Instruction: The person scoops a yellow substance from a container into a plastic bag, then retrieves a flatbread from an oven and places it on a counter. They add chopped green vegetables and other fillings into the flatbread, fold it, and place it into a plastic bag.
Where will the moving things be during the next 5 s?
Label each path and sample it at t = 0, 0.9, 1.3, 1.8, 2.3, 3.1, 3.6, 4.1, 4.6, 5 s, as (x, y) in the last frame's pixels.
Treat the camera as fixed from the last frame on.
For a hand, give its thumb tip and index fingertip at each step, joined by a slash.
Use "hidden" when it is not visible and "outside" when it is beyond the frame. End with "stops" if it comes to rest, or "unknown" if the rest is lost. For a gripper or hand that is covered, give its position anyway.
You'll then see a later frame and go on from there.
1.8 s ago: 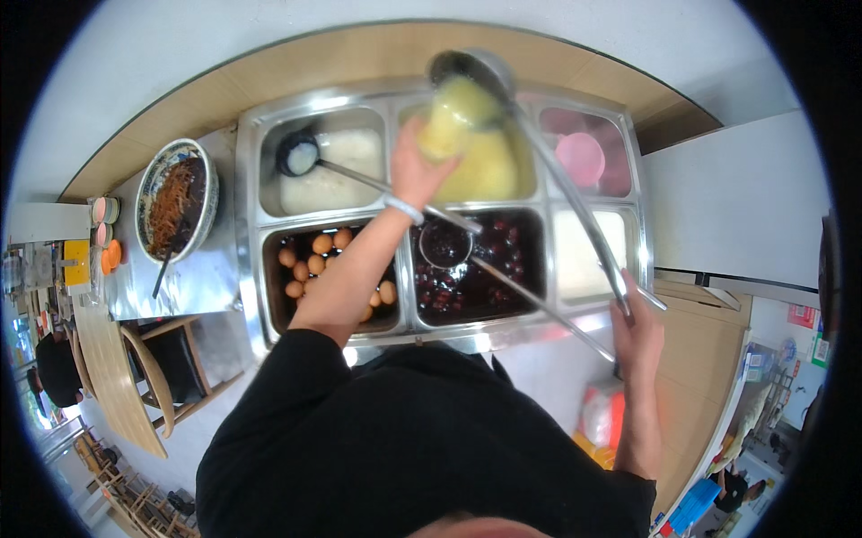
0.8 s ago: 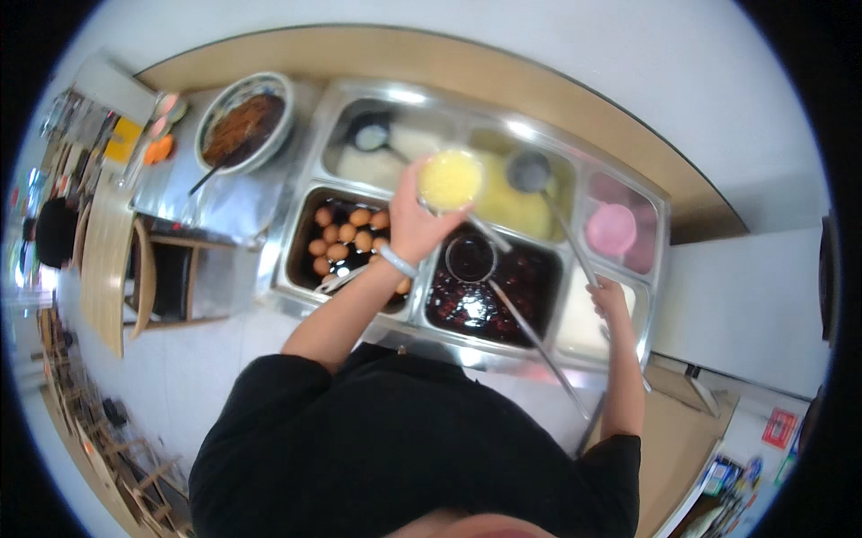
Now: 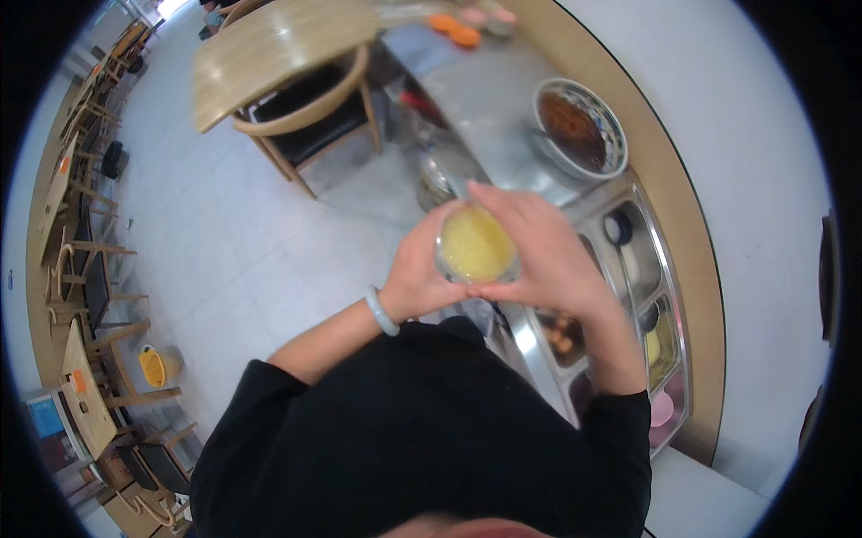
plastic cup of yellow porridge: (475, 245) outside outside outside outside outside outside hidden hidden hidden
left hand: (487, 281)/(468, 203) (291, 76)/(270, 62) (280, 67)/(272, 61) (275, 72)/(274, 70) (279, 70)/(279, 69) (278, 71)/(279, 71) (306, 70)/(302, 74) (373, 97)/(375, 98) (376, 138)/(382, 136) (391, 135)/(397, 133)
right hand: (484, 283)/(480, 187) outside outside outside outside outside (413, 150)/(416, 159) (418, 334)/(415, 333) (461, 319)/(463, 319) (419, 323)/(416, 324)

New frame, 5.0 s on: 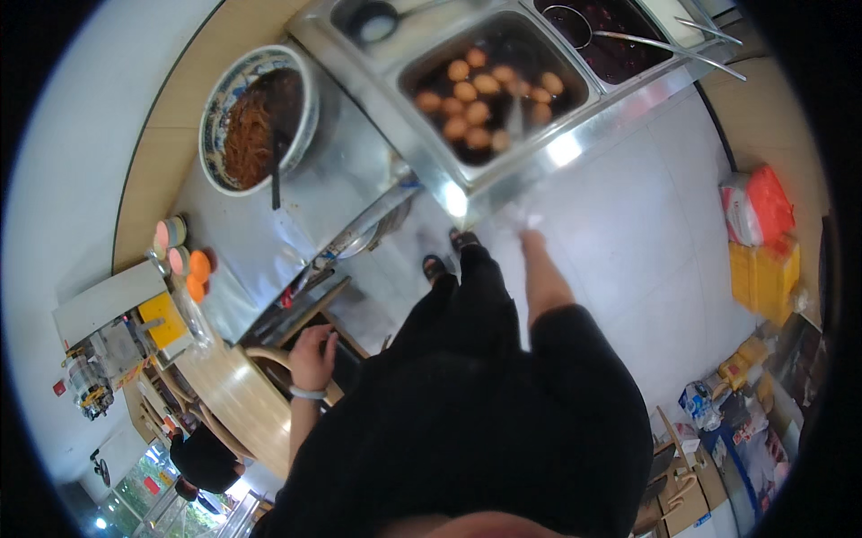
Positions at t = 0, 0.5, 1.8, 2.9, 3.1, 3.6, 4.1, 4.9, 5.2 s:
clear plastic bag: (525, 219) (495, 303) (400, 301) (450, 114) (454, 120) (444, 172) (348, 350) (312, 456) (272, 431)
brown boiled egg: hidden hidden hidden (441, 119) (446, 126) (445, 217) hidden hidden hidden
left hand: (334, 336)/(329, 329) (442, 276)/(442, 253) (336, 290)/(327, 279) (460, 133)/(442, 126) (458, 136)/(444, 122) (431, 214)/(427, 215) (344, 384)/(350, 371) (314, 462)/(316, 455) (273, 438)/(273, 436)
right hand: (523, 229)/(525, 231) (530, 309)/(535, 316) (492, 289)/(483, 298) (479, 147)/(472, 158) (486, 150)/(481, 157) (462, 100)/(477, 92) (325, 295)/(318, 313) (282, 441)/(297, 446) (252, 419)/(262, 420)

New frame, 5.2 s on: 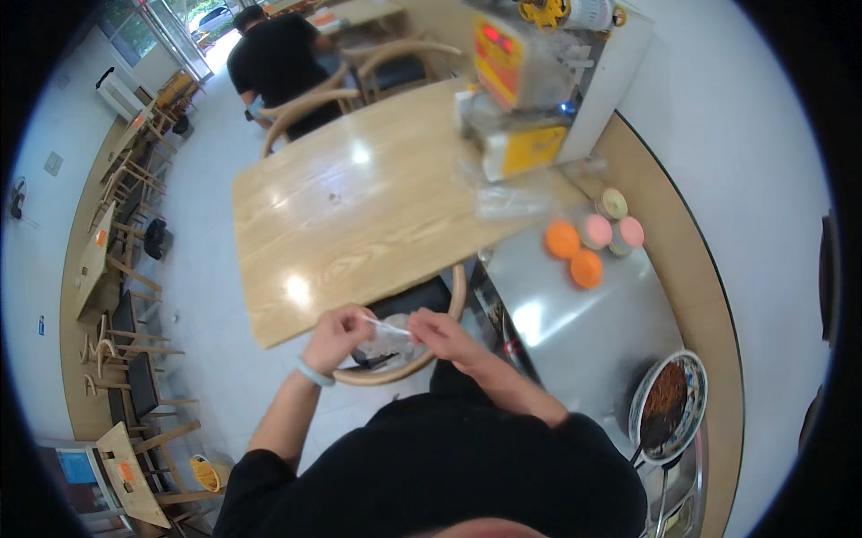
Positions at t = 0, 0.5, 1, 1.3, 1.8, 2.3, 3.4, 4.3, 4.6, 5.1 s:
plastic cup of yellow porridge: hidden (468, 112) (463, 117) (454, 100) (290, 392) outside outside hidden hidden hidden
clear plastic bag: (388, 342) (459, 181) (454, 220) (452, 214) (385, 395) outside hidden outside hidden hidden
brown boiled egg: hidden hidden (456, 222) hidden hidden hidden hidden outside hidden hidden
left hand: (369, 328)/(370, 326) (435, 135)/(426, 121) (478, 134)/(470, 106) (458, 108)/(442, 77) (313, 397)/(263, 361) outside outside unknown
right hand: (417, 322)/(412, 338) (450, 178)/(435, 170) (469, 164)/(460, 158) (452, 167)/(443, 165) (355, 351)/(332, 338) outside (257, 529)/(254, 522) outside unknown

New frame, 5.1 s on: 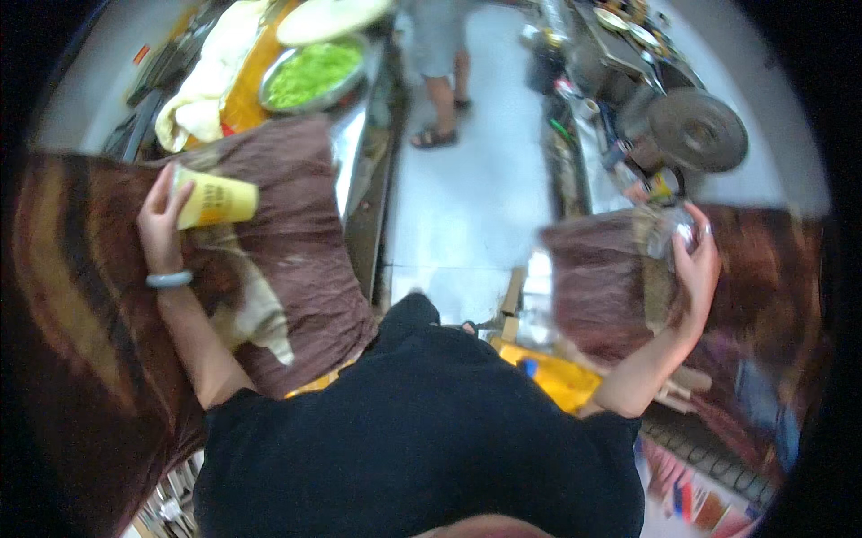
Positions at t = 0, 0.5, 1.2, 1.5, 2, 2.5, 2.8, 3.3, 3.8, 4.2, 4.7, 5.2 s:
plastic cup of yellow porridge: (213, 199) (242, 162) (253, 182) stops
clear plastic bag: (663, 229) (508, 165) (290, 177) (291, 189) (287, 181) stops
brown boiled egg: (469, 302) (446, 127) hidden hidden hidden hidden hidden hidden hidden hidden hidden hidden
brown door curtain panel: (229, 269) (217, 305) (202, 366) stops
steel tongs: hidden hidden (185, 205) (185, 205) (185, 205) (185, 205) (192, 222) (254, 125) (242, 145) (196, 198) (172, 169) (172, 169)
slotted steel tongs with black grips: hidden (156, 244) (156, 244) (156, 244) (156, 244) (156, 244) (156, 244) (156, 244) (156, 244) (156, 244) (158, 289) (171, 212)
silver foil bag: hidden (268, 223) (268, 223) (268, 223) (268, 223) (268, 223) (268, 223) (268, 223) (296, 239) (216, 237) (208, 173) (208, 173)
left hand: (188, 183)/(174, 165) (240, 156)/(219, 155) (268, 182)/(240, 188) (277, 185)/(244, 182) (279, 178)/(241, 184) (218, 230)/(202, 242) (217, 246)/(209, 254) (305, 166)/(303, 177) (283, 238)/(280, 244) (187, 237)/(188, 238) (178, 269)/(179, 282) (191, 225)/(189, 224)
right hand: (678, 233)/(687, 204) (495, 102)/(509, 107) (244, 100)/(258, 101) (244, 132)/(256, 134) (237, 22)/(239, 26) (226, 11)/(252, 20) (231, 66)/(239, 69) (255, 138)/(256, 153) (269, 148)/(251, 132) (204, 183)/(189, 179) (262, 129)/(256, 131) (227, 149)/(210, 151)

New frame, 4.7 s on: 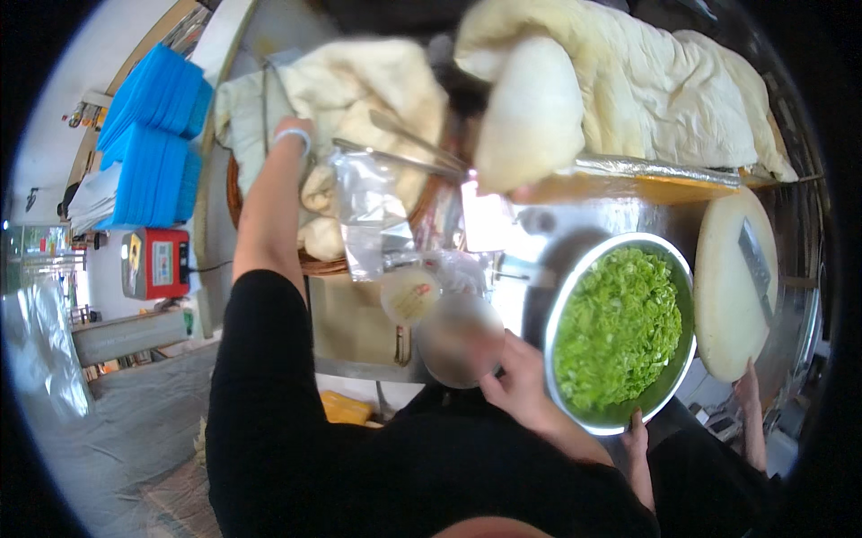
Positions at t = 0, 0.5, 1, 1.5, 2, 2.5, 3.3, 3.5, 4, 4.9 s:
slotted steel tongs with black grips: (273, 101) (322, 146) (399, 324) (419, 338) (389, 335) (381, 339) (410, 326) (411, 316) (438, 222) hidden
oven door with dark window: hidden hidden hidden hidden (425, 201) (425, 188) (370, 301) (370, 301) (358, 300) (349, 313)
left hand: (311, 120)/(298, 125) (312, 210)/(315, 200) (379, 369)/(375, 362) (427, 329)/(434, 331) (411, 333)/(409, 320) (401, 337)/(395, 325) (432, 325)/(436, 312) (430, 315)/(433, 306) (401, 299)/(395, 286) (389, 307)/(383, 294)
right hand: (476, 355)/(474, 344) (420, 316)/(406, 286) (424, 367)/(436, 346) (444, 322)/(446, 322) (469, 218)/(469, 214) (478, 200)/(478, 196) (438, 326)/(440, 307) (439, 330)/(441, 307) (444, 221)/(449, 205) (454, 191)/(455, 180)

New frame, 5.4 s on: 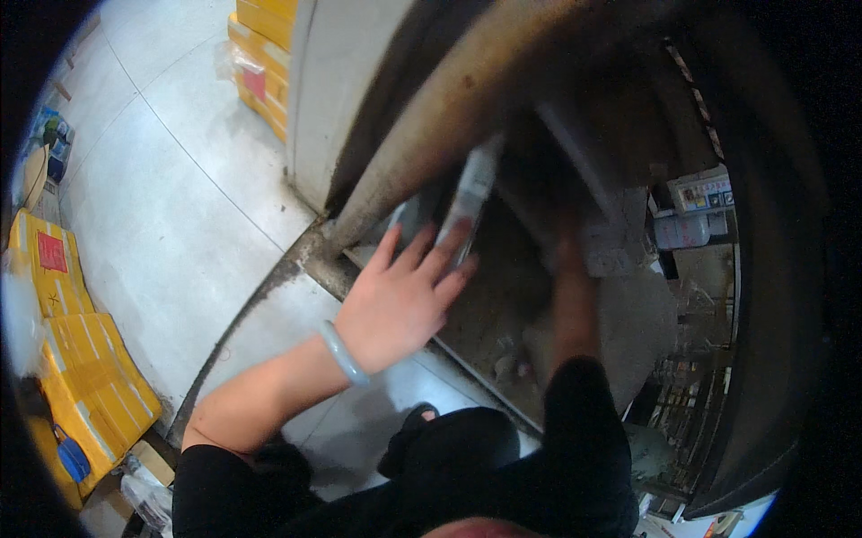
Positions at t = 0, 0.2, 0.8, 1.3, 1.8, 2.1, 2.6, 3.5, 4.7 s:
slotted steel tongs with black grips: hidden hidden hidden hidden hidden (534, 237) (503, 442) hidden hidden
oven door with dark window: (454, 202) (450, 202) (446, 204) (455, 199) (453, 207) (432, 226) (584, 385) hidden hidden
pair of golden flatbreads: hidden hidden hidden hidden hidden (528, 178) (493, 358) hidden (774, 464)
brown paper bag: (661, 264) (661, 264) (661, 264) (661, 264) (661, 264) (661, 264) (661, 264) (661, 264) (699, 124)
left hand: (436, 307)/(470, 258) (437, 316)/(470, 261) (434, 316)/(468, 263) (435, 314)/(470, 261) (439, 318)/(469, 268) (422, 308)/(454, 261) (404, 317)/(430, 245) (805, 349)/(802, 289) unknown
right hand: (544, 203)/(552, 191) (539, 197)/(548, 185) (540, 203)/(548, 189) (551, 219)/(564, 203) (516, 187)/(532, 172) (527, 265)/(542, 249) (503, 481)/(512, 457) unknown

